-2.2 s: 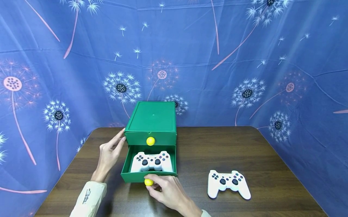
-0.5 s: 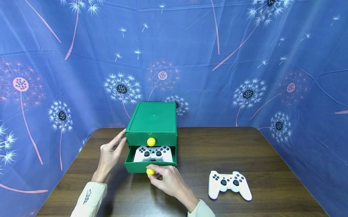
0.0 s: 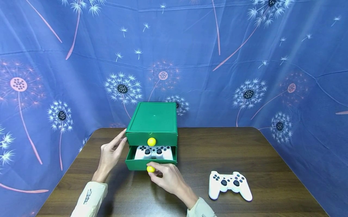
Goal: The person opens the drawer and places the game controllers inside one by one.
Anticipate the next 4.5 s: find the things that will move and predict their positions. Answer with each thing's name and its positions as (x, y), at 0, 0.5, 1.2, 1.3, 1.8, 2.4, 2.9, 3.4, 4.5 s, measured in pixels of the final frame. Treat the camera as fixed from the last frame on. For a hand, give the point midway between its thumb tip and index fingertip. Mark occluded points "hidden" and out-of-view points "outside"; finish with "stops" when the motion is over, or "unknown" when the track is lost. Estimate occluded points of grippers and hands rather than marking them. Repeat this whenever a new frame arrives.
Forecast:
green drawer with yellow knob: (151, 164) (152, 161) (152, 158) (152, 157) (152, 155) (153, 154) (153, 152) stops
right hand: (150, 172) (151, 170) (151, 165) (151, 165) (152, 163) (152, 160) (152, 159) stops

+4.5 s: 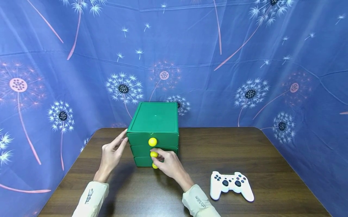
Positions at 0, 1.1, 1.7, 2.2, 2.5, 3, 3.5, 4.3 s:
green drawer with yellow knob: (150, 162) (150, 162) (155, 162) (155, 162) (155, 162) (155, 164) (155, 167) (154, 173)
right hand: (154, 157) (161, 166) (156, 169) (156, 167) (156, 167) (155, 171) (154, 174) (154, 180)

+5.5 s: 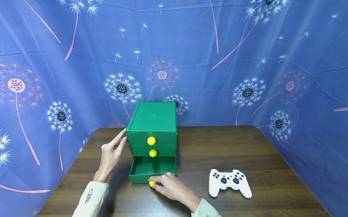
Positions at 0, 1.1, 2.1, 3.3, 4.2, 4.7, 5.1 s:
right hand: (152, 186) (151, 192) (151, 193) (189, 183) (247, 178) (249, 182) (249, 185)

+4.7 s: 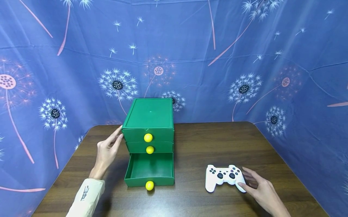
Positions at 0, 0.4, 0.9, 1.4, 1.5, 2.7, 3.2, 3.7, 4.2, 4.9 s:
white game controller: (226, 175) (226, 175) (226, 175) (226, 175) (226, 175) (223, 175) (220, 173) (214, 170) (205, 167) (191, 165)
right hand: (244, 178) (245, 181) (242, 180) (242, 180) (242, 180) (240, 179) (238, 177) (232, 175) (224, 172) (208, 169)

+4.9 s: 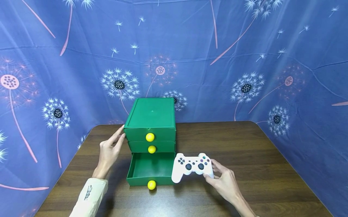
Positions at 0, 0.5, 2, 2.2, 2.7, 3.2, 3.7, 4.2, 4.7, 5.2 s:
white game controller: (193, 165) (184, 163) (170, 160) (168, 160) (165, 162) (165, 162) (159, 163) (156, 164) (155, 164) (152, 167)
right hand: (211, 169) (201, 167) (187, 164) (185, 164) (181, 165) (179, 165) (173, 166) (171, 167) stops

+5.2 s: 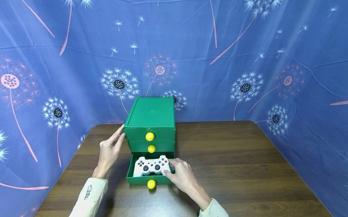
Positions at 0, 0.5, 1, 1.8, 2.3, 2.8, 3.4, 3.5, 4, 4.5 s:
right hand: (169, 167) (165, 169) (154, 191) (151, 190) (150, 189) (150, 188) (150, 187) (150, 187) (151, 183) (152, 180)

